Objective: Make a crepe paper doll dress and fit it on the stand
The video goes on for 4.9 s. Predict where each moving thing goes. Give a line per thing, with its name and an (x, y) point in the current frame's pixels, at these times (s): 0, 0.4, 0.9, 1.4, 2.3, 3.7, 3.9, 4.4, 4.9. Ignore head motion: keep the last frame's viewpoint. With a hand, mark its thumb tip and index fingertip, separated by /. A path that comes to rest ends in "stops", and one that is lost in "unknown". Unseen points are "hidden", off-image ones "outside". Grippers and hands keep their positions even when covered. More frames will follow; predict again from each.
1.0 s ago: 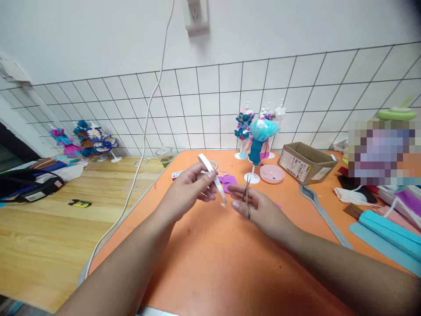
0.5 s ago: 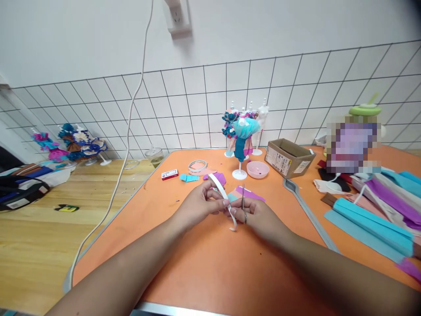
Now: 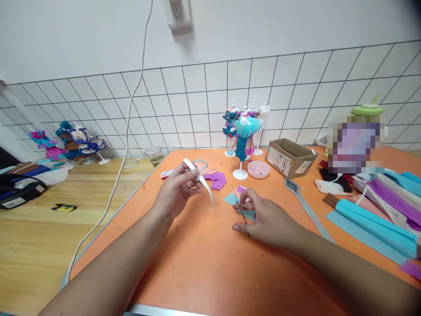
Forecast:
white double-sided tape roll: (192, 169) (189, 168) (203, 176) (208, 175) (223, 193) (228, 197) (216, 185) (192, 168) (196, 171)
small metal scissors: (242, 215) (238, 228) (239, 237) (225, 230) stops
left hand: (199, 172)/(197, 170) (194, 170)/(192, 168) (206, 178)/(208, 173) (211, 185)/(211, 173) (235, 211)/(230, 197) (229, 201)/(231, 190) (222, 190)/(222, 183) (201, 175)/(199, 167) (202, 173)/(202, 169)
right hand: (235, 226)/(238, 208) (242, 245)/(247, 237) (244, 264)/(251, 239) (237, 214)/(231, 212) (235, 209)/(232, 211) (246, 217)/(237, 200) (242, 227)/(231, 211) (254, 204)/(251, 201) (255, 212)/(240, 207)

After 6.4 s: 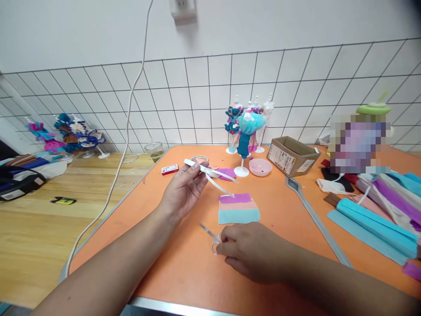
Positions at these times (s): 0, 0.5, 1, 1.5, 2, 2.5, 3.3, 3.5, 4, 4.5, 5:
white double-sided tape roll: (197, 166) (195, 164) (193, 164) (192, 163) (205, 180) (216, 187) (225, 196) (224, 196) (228, 206) (224, 216) (221, 213)
small metal scissors: (213, 237) (243, 281) (241, 269) (233, 217) (237, 211) stops
left hand: (200, 165)/(198, 165) (195, 163)/(195, 162) (193, 162)/(193, 162) (190, 161)/(192, 160) (210, 187)/(211, 180) (216, 195)/(221, 187) (225, 214)/(229, 203) (231, 219)/(229, 221) (227, 196)/(224, 211) (237, 223)/(226, 225) (230, 219)/(230, 227)
right hand: (231, 260)/(220, 255) (246, 266)/(238, 263) (258, 260)/(248, 256) (239, 220)/(237, 221) (251, 199)/(241, 191) (232, 234)/(221, 206) (241, 216)/(230, 214) (243, 212)/(230, 206) (239, 203)/(237, 214) (242, 221)/(239, 224) (242, 216)/(242, 221)

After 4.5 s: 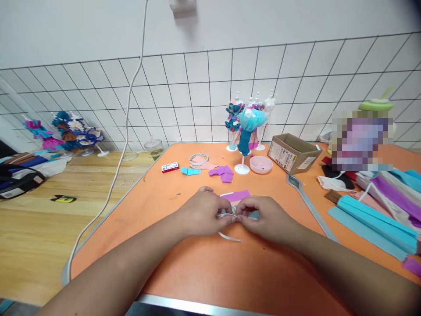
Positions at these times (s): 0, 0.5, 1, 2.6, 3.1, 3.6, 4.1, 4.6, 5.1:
white double-sided tape roll: (226, 213) (222, 210) (197, 177) (196, 187) (194, 191) (185, 186) (177, 176) (158, 180) (158, 180)
purple, pink and blue striped crepe paper: (239, 201) (239, 201) (239, 201) (239, 201) (239, 201) (239, 201) (217, 195) (223, 214) (225, 220)
short white tape strip: hidden hidden hidden hidden (215, 189) (234, 168) (240, 179) (248, 192) (257, 206)
left hand: (238, 219)/(227, 222) (232, 215)/(232, 224) (200, 166)/(203, 170) (209, 201)/(203, 206) (189, 203)/(196, 200) (175, 194)/(177, 194) (170, 183)/(169, 185) (204, 189)/(210, 187) (217, 204)/(217, 207)
right hand: (243, 217)/(240, 221) (244, 212)/(243, 217) (262, 184)/(253, 181) (217, 191)/(215, 192) (225, 181)/(226, 187) (228, 169)/(228, 173) (211, 227)/(217, 218) (247, 227)/(242, 227) (264, 205)/(252, 184)

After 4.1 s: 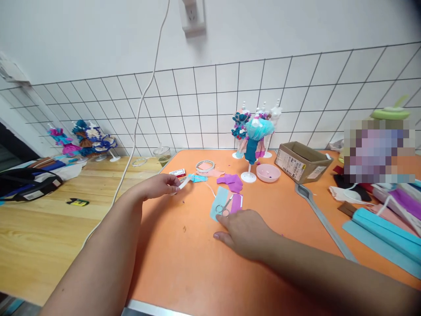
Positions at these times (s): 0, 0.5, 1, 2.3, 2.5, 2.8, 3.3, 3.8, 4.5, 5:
white double-sided tape roll: (185, 183) (167, 186) stops
purple, pink and blue striped crepe paper: (226, 205) (232, 225) (235, 231) (237, 224) stops
short white tape strip: (248, 188) (257, 202) (267, 217) (235, 208) (235, 208) (238, 208) (240, 210) (240, 209) stops
left hand: (179, 190)/(177, 192) (212, 197)/(218, 195) (225, 213)/(224, 216) (228, 212)/(232, 210) (228, 212)/(233, 208) (229, 212)/(234, 212) (226, 214)/(233, 214) (227, 213)/(233, 214) (226, 212)/(228, 207) (226, 212)/(231, 205)
right hand: (219, 237)/(225, 228) (256, 239)/(250, 239) (273, 217)/(260, 194) (242, 205)/(246, 198) (242, 205)/(247, 198) (243, 206)/(245, 200) (248, 208)/(247, 203) (248, 204)/(246, 202) (241, 197)/(246, 192) (241, 201)/(246, 197)

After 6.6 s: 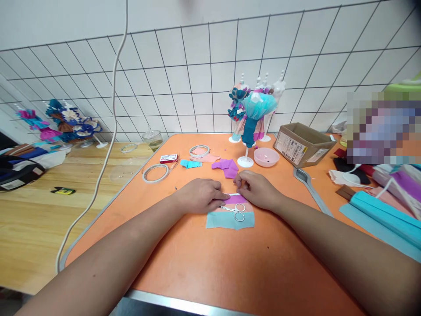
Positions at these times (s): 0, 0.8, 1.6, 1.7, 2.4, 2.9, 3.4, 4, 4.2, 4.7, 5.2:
small metal scissors: (235, 211) (235, 211) (235, 211) (226, 211) (229, 228) (269, 204) (273, 202) (278, 199) hidden hidden hidden
purple, pink and blue striped crepe paper: (231, 212) (231, 212) (231, 212) (231, 212) (225, 226) (235, 212) (253, 208) (254, 212) (254, 219) (254, 221) (258, 226)
short white tape strip: (234, 194) (237, 193) (237, 193) (237, 193) (237, 193) (237, 193) (248, 188) hidden hidden hidden hidden
left hand: (223, 204)/(229, 200) (222, 201)/(228, 199) (219, 197)/(219, 197) (220, 196)/(218, 196) (228, 204)/(231, 194) (222, 195)/(217, 186) (233, 189)/(233, 188) (241, 196)/(236, 201) (246, 202)/(246, 206) (245, 206)/(249, 209) (244, 205)/(248, 213)
right hand: (243, 189)/(240, 188) (243, 186)/(245, 187) (231, 203)/(232, 196) (234, 212)/(233, 207) (246, 228)/(239, 226) (283, 205)/(274, 204) (253, 192)/(254, 196) (260, 192)/(255, 186) (252, 202)/(245, 204) (254, 205)/(250, 208) (253, 206)/(251, 208)

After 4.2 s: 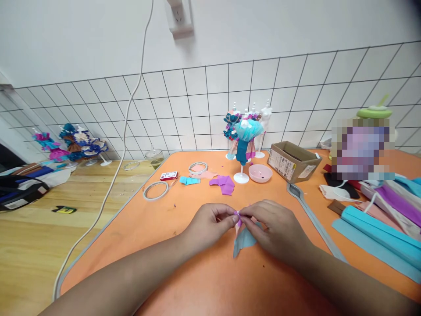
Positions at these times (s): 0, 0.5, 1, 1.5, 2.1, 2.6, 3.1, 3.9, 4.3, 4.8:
purple, pink and blue striped crepe paper: (243, 234) (244, 237) (248, 241) (242, 232) (229, 214) (232, 219) (252, 232) (242, 245) stops
short white tape strip: hidden hidden hidden hidden (248, 197) (245, 201) (245, 222) hidden hidden hidden
left hand: (241, 218)/(241, 223) (240, 222)/(245, 226) (239, 222)/(243, 229) (237, 212)/(236, 218) (219, 192)/(221, 196) (222, 197)/(223, 200) (234, 216)/(240, 212) (241, 222)/(237, 230) (242, 227)/(243, 231) (244, 226)/(243, 233)
right hand: (246, 219)/(241, 220) (249, 222)/(245, 225) (248, 223)/(246, 224) (249, 209)/(253, 213) (267, 196)/(272, 200) (251, 203)/(250, 207) (253, 223)/(255, 224) (250, 222)/(242, 225) stops

